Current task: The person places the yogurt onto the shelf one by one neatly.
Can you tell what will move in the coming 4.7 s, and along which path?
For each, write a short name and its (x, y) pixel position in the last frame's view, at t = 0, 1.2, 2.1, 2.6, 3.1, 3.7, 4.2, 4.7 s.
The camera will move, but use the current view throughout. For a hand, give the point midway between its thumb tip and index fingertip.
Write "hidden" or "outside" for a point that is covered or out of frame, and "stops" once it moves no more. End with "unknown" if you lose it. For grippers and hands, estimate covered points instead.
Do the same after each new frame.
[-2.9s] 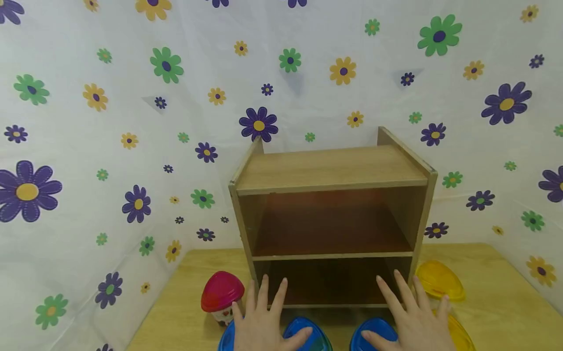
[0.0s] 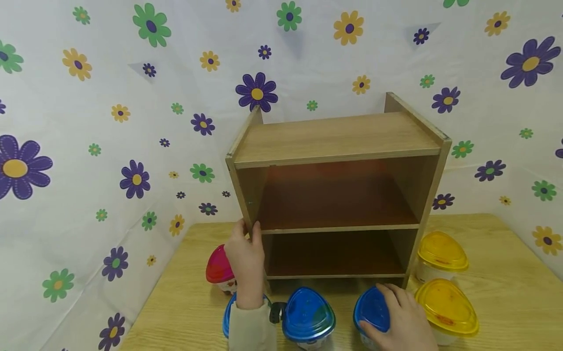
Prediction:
right hand: (352, 295) (360, 295) (362, 294) (364, 289) (366, 292) (368, 287) (370, 291) (372, 286)

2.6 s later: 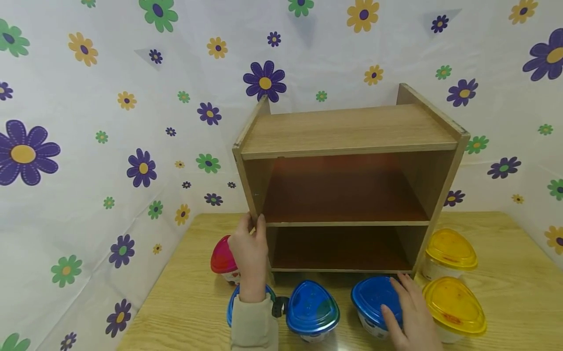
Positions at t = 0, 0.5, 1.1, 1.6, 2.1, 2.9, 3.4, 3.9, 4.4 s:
right hand: (370, 285) (372, 288) (374, 283) (376, 287) (378, 282) (379, 284) (380, 287) (381, 283) (381, 288)

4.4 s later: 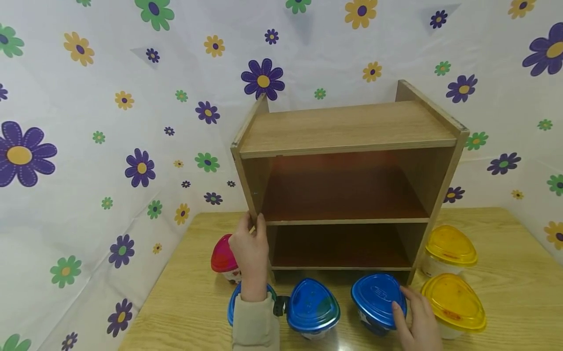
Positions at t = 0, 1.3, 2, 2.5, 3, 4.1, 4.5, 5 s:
blue-lidded yogurt cup: (378, 303) (377, 304) (373, 301) (373, 289) (376, 260) (363, 100) (319, 82) (296, 82)
right hand: (380, 286) (369, 298) (358, 295) (360, 283) (361, 256) (348, 104) (312, 82) (288, 81)

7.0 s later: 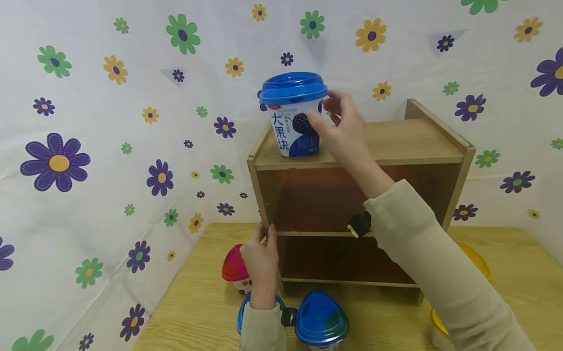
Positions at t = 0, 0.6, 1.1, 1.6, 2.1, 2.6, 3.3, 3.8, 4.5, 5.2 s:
yellow-lidded yogurt cup: (441, 330) (441, 330) (441, 330) (441, 330) (461, 319) (465, 316) (464, 315) stops
right hand: (308, 107) (379, 170) (427, 255) (437, 290) (438, 301) (442, 298) (446, 301) (451, 302) (460, 300) (471, 301)

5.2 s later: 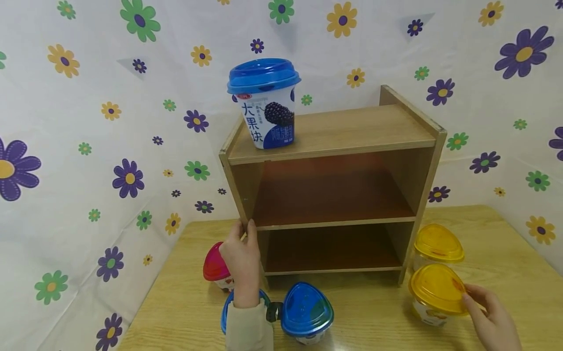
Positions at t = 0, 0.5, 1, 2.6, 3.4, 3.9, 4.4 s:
right hand: (445, 280) (447, 276) (447, 278) (437, 265) (434, 292) (410, 292) (412, 290)

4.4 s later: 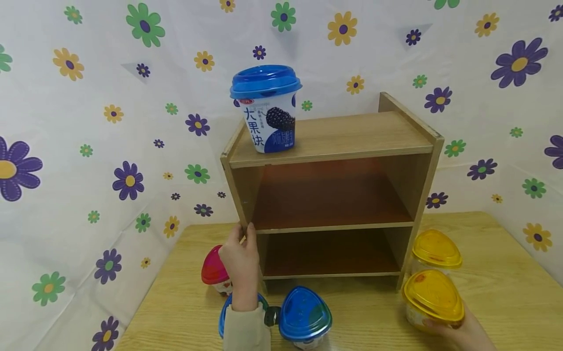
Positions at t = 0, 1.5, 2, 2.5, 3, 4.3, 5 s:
yellow-lidded yogurt cup: (432, 300) (473, 100) (406, 88) (392, 95) stops
right hand: (411, 295) (438, 115) (391, 89) (379, 98) (387, 94) (413, 223) (415, 239)

